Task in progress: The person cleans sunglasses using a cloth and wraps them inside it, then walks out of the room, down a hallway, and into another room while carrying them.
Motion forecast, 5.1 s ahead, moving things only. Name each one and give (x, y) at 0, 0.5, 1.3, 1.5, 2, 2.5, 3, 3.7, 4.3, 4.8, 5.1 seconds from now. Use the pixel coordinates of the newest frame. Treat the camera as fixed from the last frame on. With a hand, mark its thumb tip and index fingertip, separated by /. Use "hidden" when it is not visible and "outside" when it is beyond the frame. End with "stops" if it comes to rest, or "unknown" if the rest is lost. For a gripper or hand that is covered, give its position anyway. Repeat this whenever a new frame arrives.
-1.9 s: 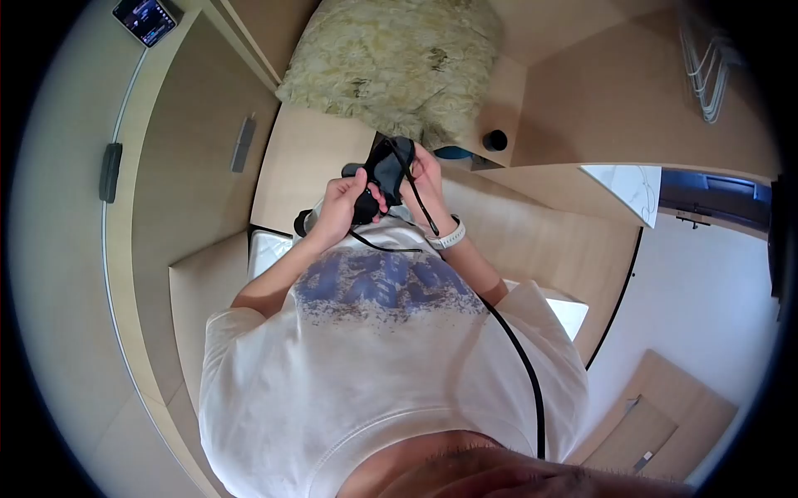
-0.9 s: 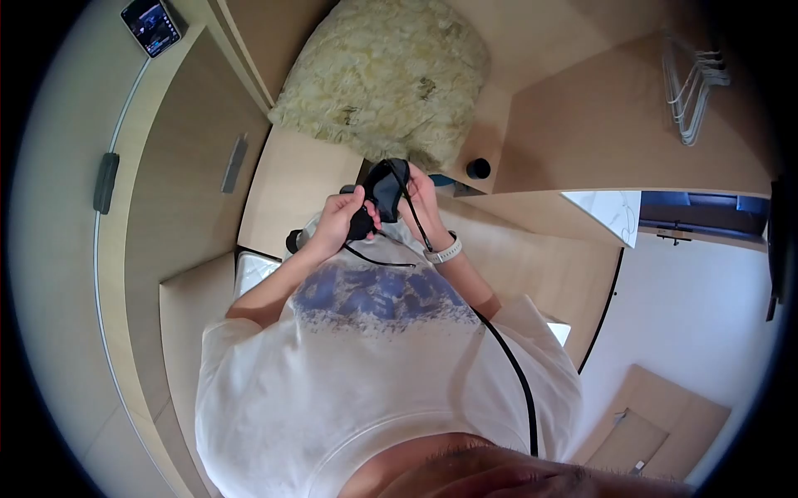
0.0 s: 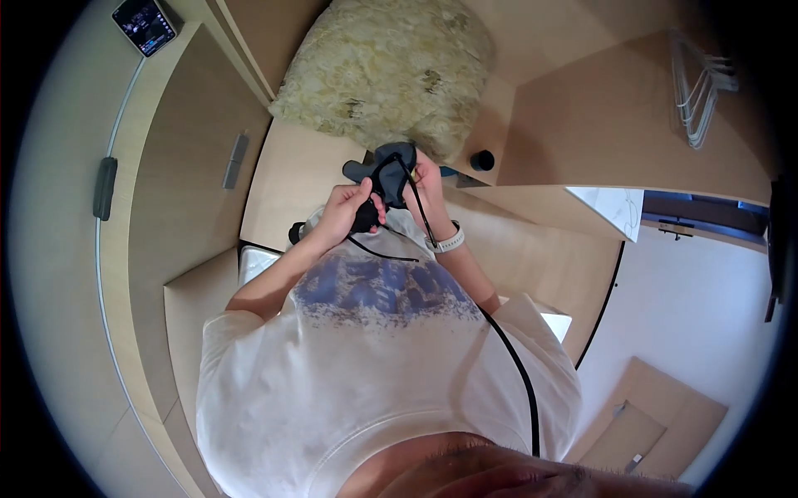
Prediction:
black sunglasses: (373, 193) (371, 194) (295, 185) (285, 175) (277, 173) (279, 183) (283, 180) (286, 179) (288, 203) (285, 200) (274, 168)
gray and yellow cleaning cloth: (391, 172) (390, 175) (331, 176) (323, 157) (323, 166) (312, 171) (313, 175) (317, 163) (319, 179) (322, 171) (303, 148)
left hand: (365, 178)/(377, 210) (367, 179)/(375, 212) (289, 174)/(291, 201) (282, 164)/(287, 195) (274, 157)/(276, 197) (276, 161)/(278, 197) (280, 161)/(282, 198) (285, 169)/(284, 206) (292, 186)/(292, 214) (297, 177)/(288, 219) (271, 146)/(275, 187)
right hand: (386, 174)/(388, 158) (383, 176)/(386, 160) (332, 180)/(325, 157) (317, 160)/(319, 137) (309, 176)/(322, 149) (310, 178)/(319, 140) (307, 180)/(324, 144) (308, 174)/(325, 136) (302, 198)/(322, 160) (317, 179)/(331, 154) (292, 164)/(306, 137)

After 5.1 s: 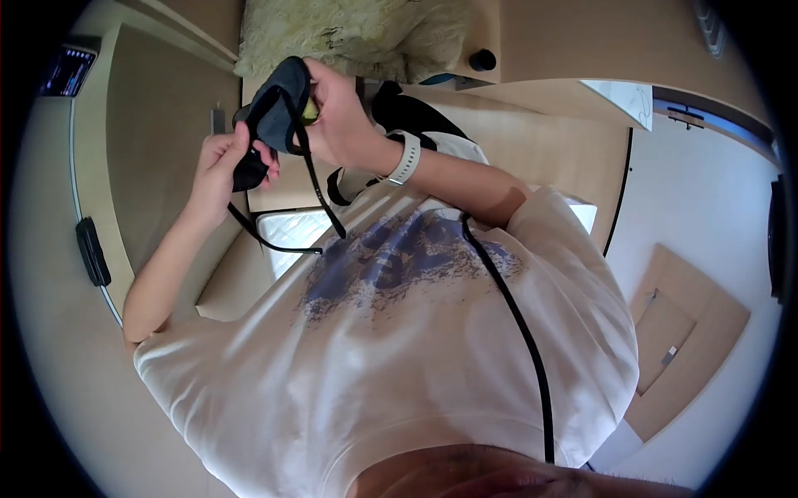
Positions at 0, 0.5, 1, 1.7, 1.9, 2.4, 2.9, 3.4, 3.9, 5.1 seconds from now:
gray and yellow cleaning cloth: (282, 106) (282, 114) (284, 120) (304, 104) (279, 106) (283, 109) (295, 95) (298, 89) (294, 92) (285, 110)
right hand: (275, 130)/(281, 92) (278, 129)/(276, 93) (277, 130)/(275, 95) (295, 105)/(294, 72) (276, 115)/(275, 81) (286, 112)/(272, 84) (293, 111)/(282, 80) (291, 98)/(290, 58) (287, 94)/(288, 57) (277, 122)/(278, 84)

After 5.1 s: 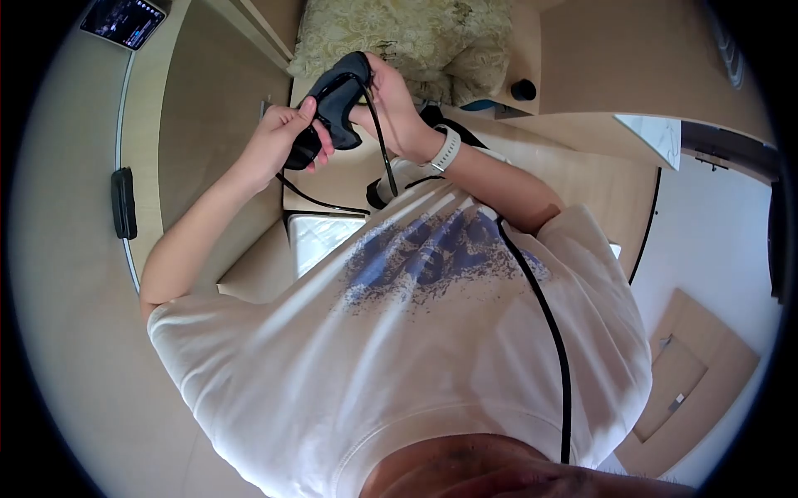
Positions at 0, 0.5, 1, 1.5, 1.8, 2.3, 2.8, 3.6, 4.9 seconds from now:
black sunglasses: (314, 121) (314, 122) (318, 124) (318, 123) (325, 104) (318, 113) (321, 118) (317, 113) (307, 112)
gray and yellow cleaning cloth: (342, 100) (343, 96) (344, 101) (345, 101) (361, 82) (335, 78) (352, 93) (373, 86) (353, 73)
left hand: (312, 94)/(323, 148) (314, 92)/(325, 144) (314, 101)/(323, 153) (316, 98)/(326, 150) (311, 100)/(337, 135) (307, 97)/(335, 140) (313, 101)/(333, 137) (309, 97)/(324, 136) (301, 99)/(310, 139)
right hand: (333, 109)/(338, 75) (336, 111)/(342, 65) (336, 113)/(336, 84) (343, 103)/(340, 82) (359, 71)/(361, 51) (336, 81)/(332, 60) (350, 98)/(348, 69) (369, 91)/(371, 60) (342, 83)/(348, 53)

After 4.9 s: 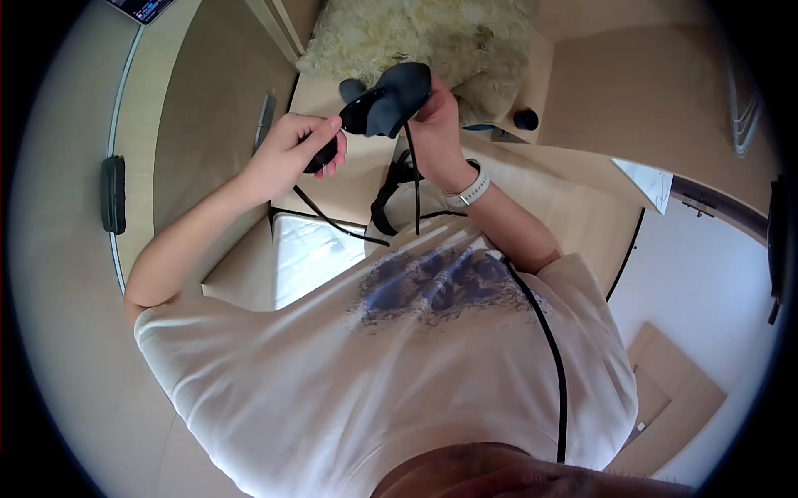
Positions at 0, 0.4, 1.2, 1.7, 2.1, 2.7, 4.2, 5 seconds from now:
black sunglasses: (340, 131) (323, 122) (325, 100) (317, 74) (325, 83) (335, 87) (333, 111) (332, 113)
gray and yellow cleaning cloth: (395, 97) (354, 105) (362, 84) (356, 63) (353, 66) (361, 70) (359, 87) (362, 89)
left hand: (338, 116)/(338, 160) (320, 106)/(327, 146) (322, 84)/(331, 126) (313, 54)/(325, 98) (327, 61)/(329, 107) (336, 65)/(342, 109) (333, 89)/(342, 135) (331, 94)/(338, 143)
right hand: (382, 106)/(394, 74) (351, 117)/(351, 85) (364, 93)/(360, 74) (355, 67)/(351, 55) (354, 63)/(349, 55) (359, 74)/(358, 59) (356, 96)/(355, 72) (353, 99)/(353, 77)

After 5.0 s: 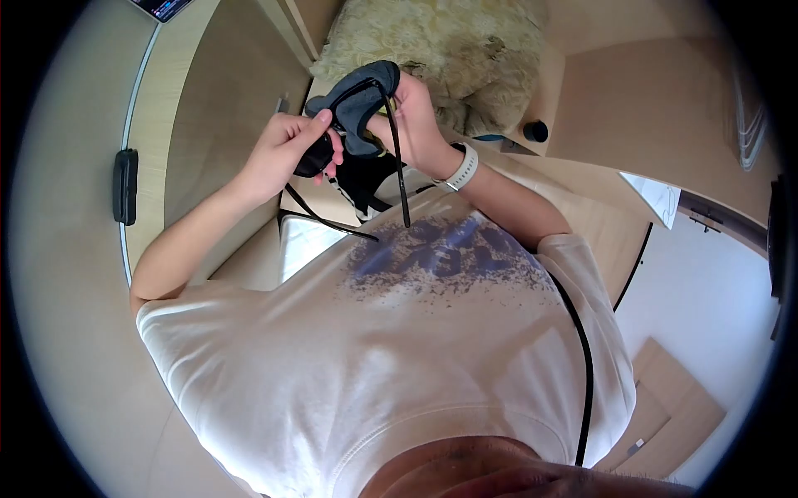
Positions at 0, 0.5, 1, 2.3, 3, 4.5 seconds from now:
black sunglasses: (330, 128) (327, 119) (326, 117) (321, 115) (323, 116) (317, 107)
gray and yellow cleaning cloth: (360, 105) (358, 92) (362, 84) (368, 96) (365, 88) (372, 84)
left hand: (329, 110)/(336, 157) (325, 100)/(333, 147) (327, 100)/(332, 146) (315, 95)/(331, 139) (321, 95)/(332, 145) (314, 84)/(327, 134)
right hand: (352, 114)/(352, 92) (356, 97)/(355, 81) (356, 87)/(356, 74) (363, 101)/(360, 87) (361, 89)/(361, 79) (376, 90)/(369, 86)

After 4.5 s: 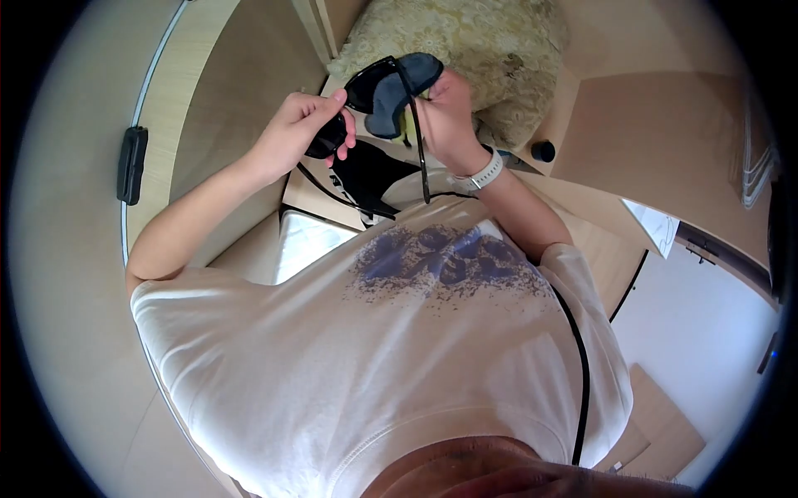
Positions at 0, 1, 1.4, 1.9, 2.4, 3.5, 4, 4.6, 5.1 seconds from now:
black sunglasses: (343, 110) (355, 113) (357, 120) (353, 122) (355, 121) (349, 106) (354, 105) (348, 93) (354, 111)
gray and yellow cleaning cloth: (397, 92) (402, 108) (390, 109) (386, 112) (404, 98) (409, 82) (409, 94) (438, 67) (406, 88)
left hand: (343, 87)/(349, 139) (359, 95)/(358, 141) (359, 98)/(361, 145) (355, 98)/(356, 144) (356, 99)/(357, 148) (348, 86)/(353, 133) (355, 86)/(355, 131) (346, 75)/(351, 119) (354, 92)/(359, 139)
right hand: (400, 99)/(394, 94) (399, 96)/(398, 92) (388, 113)/(388, 97) (388, 117)/(382, 103) (397, 105)/(398, 89) (403, 89)/(404, 70) (399, 97)/(401, 87) (446, 67)/(443, 54) (409, 84)/(404, 70)

